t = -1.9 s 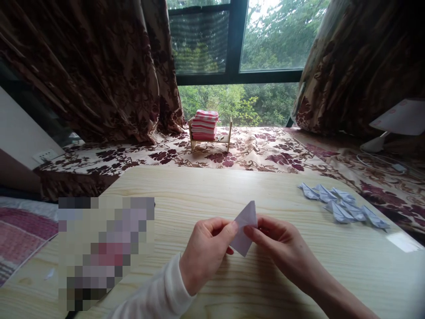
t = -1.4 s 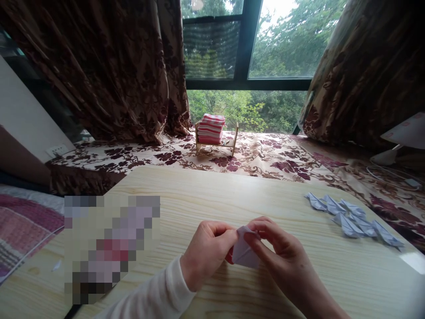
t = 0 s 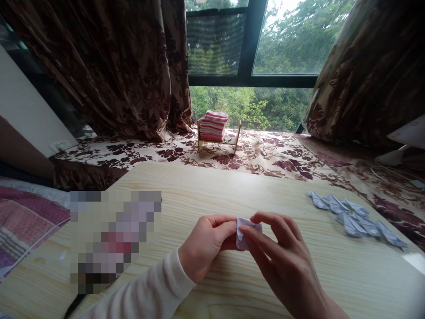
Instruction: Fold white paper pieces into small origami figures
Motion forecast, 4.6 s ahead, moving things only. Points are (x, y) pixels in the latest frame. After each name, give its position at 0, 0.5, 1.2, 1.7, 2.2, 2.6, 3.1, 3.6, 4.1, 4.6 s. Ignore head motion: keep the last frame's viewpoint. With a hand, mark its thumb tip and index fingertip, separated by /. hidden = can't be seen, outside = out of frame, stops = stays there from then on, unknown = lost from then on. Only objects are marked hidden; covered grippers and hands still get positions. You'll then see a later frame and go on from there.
white origami paper: (247, 233) (246, 232) (249, 231) (254, 235) (250, 233) (255, 241) (249, 243) (247, 247) (258, 230) (257, 231)
left hand: (250, 223)/(256, 226) (247, 222)/(254, 223) (247, 230)/(254, 222) (247, 230)/(251, 251) (245, 229)/(250, 242) (249, 235)/(255, 250) (242, 227)/(244, 241) (239, 227)/(241, 243) (243, 233)/(239, 233) (242, 233)/(244, 231)
right hand: (254, 235)/(239, 229) (253, 238)/(238, 229) (258, 222)/(253, 231) (259, 223)/(255, 239) (255, 226)/(246, 226) (255, 226)/(253, 241) (251, 233)/(249, 243) (248, 234)/(249, 246) (269, 217)/(265, 232) (265, 220)/(259, 229)

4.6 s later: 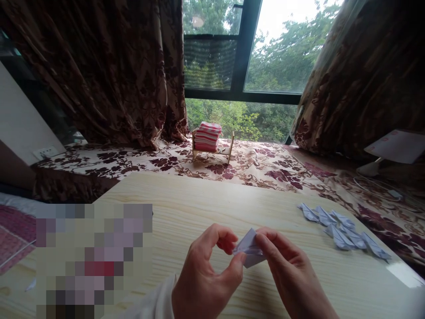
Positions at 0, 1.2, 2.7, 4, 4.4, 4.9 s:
white origami paper: (250, 249) (246, 264) (250, 255) (244, 253) (245, 254) (246, 249)
left hand: (234, 252)/(236, 250) (233, 257)/(239, 265) (239, 252)/(255, 261) (237, 239)/(239, 262) (238, 240)/(232, 268) (240, 243)/(240, 262)
right hand: (257, 237)/(252, 246) (249, 254)/(245, 257) (250, 254)/(248, 250) (250, 247)/(248, 269) (254, 241)/(254, 269) (253, 245)/(252, 265)

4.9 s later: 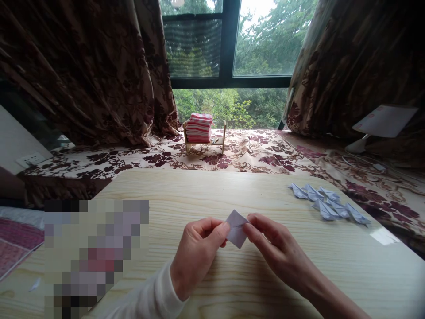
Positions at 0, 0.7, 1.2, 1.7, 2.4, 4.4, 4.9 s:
white origami paper: (236, 229) (233, 248) (240, 243) (245, 247) (244, 246) hidden hidden
left hand: (231, 224)/(232, 241) (232, 233)/(233, 244) (239, 240)/(237, 261) (245, 243)/(246, 267) (249, 249)/(244, 269) unknown
right hand: (242, 224)/(243, 242) (238, 236)/(241, 252) (246, 232)/(248, 248) (245, 228)/(254, 253) (240, 224)/(250, 247) unknown

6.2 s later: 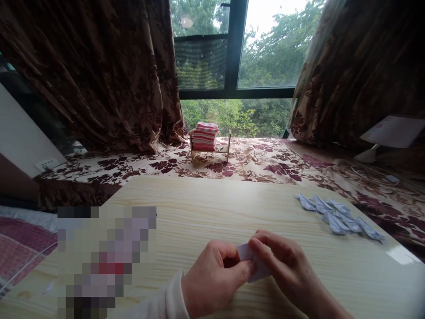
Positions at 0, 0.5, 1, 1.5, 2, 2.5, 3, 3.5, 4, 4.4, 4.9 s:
white origami paper: (252, 262) (252, 256) (253, 248) (241, 244) (246, 249) (251, 265) (253, 258) (248, 254) (251, 247) (244, 230) (239, 228)
left hand: (254, 262)/(247, 278) (256, 262)/(246, 278) (250, 267)/(246, 287) (250, 248)/(252, 258) (252, 262)/(243, 277) (245, 248)/(242, 266) (246, 248)/(244, 261) (238, 243)/(239, 258) (253, 256)/(241, 276) (245, 243)/(241, 263) (243, 241)/(241, 256)
right hand: (250, 241)/(255, 264) (253, 235)/(256, 256) (254, 233)/(256, 255) (250, 241)/(251, 260) (249, 238)/(248, 252) (246, 243)/(248, 261) (249, 241)/(251, 255) (259, 227)/(259, 238) (248, 236)/(253, 253) (247, 239)/(249, 255) (266, 220)/(265, 230)

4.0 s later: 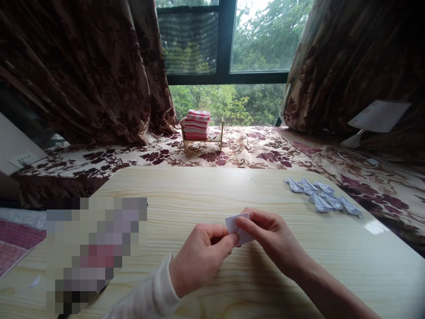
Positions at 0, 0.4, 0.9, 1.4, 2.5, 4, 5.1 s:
white origami paper: (239, 229) (233, 213) (228, 212) (239, 209) (229, 215) (225, 224) (234, 233)
left hand: (240, 237)/(229, 256) (233, 225)/(229, 244) (231, 224)/(230, 238) (242, 221)/(235, 234) (230, 207)/(236, 226) (231, 212)/(229, 232) (234, 224)/(240, 232)
right hand: (236, 218)/(241, 234) (235, 221)/(237, 236) (253, 202)/(253, 212) (250, 208)/(249, 207) (238, 227)/(231, 213) (239, 234)/(228, 230) (244, 218)/(241, 213)

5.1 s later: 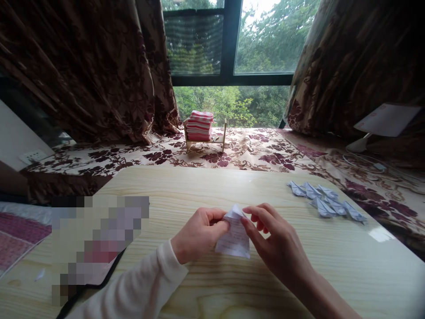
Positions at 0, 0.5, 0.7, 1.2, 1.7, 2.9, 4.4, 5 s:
white origami paper: (234, 235) (236, 223) (237, 224) (231, 228) (234, 228) (236, 238) (236, 255) (239, 257)
left hand: (234, 226)/(240, 234) (232, 221)/(241, 209) (230, 218)/(238, 207) (226, 211)/(231, 216) (233, 223)/(242, 212) (227, 214)/(226, 221) (225, 228)/(223, 233) (224, 233)/(224, 237)
right hand: (245, 220)/(242, 215) (250, 215)/(244, 221) (251, 212)/(245, 220) (242, 218)/(237, 208) (241, 227)/(235, 206) (238, 223)/(230, 217) (238, 232)/(241, 240) (238, 233)/(249, 243)

